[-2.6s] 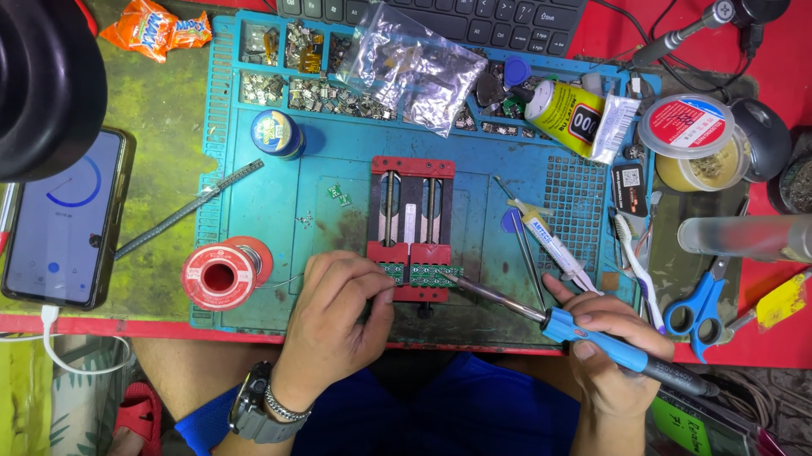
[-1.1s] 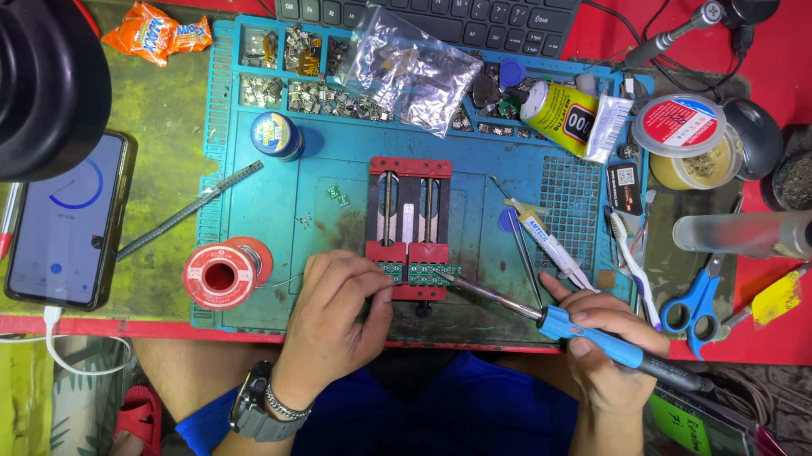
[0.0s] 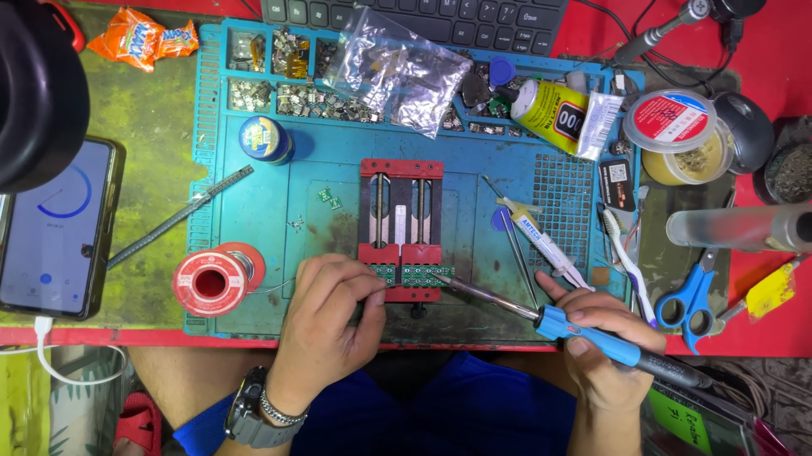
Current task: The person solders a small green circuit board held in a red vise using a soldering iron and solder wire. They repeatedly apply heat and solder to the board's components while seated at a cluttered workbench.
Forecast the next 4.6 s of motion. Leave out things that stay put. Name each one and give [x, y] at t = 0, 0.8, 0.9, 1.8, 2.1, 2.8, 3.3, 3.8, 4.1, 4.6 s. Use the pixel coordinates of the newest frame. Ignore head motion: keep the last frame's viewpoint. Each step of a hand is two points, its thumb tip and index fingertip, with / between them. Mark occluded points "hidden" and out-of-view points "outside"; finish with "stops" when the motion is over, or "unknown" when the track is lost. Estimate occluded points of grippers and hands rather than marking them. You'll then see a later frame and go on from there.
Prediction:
blue-handled soldering iron: [566, 327] [576, 305] [583, 302] [555, 329] stops
right hand: [576, 340]/[570, 322] [577, 309]/[580, 293] [582, 308]/[585, 292] [563, 340]/[559, 322] [563, 339]/[561, 322] [564, 337]/[561, 321] [564, 339]/[561, 322] [566, 338]/[559, 322] [561, 337]/[559, 322] [568, 340]/[560, 322]

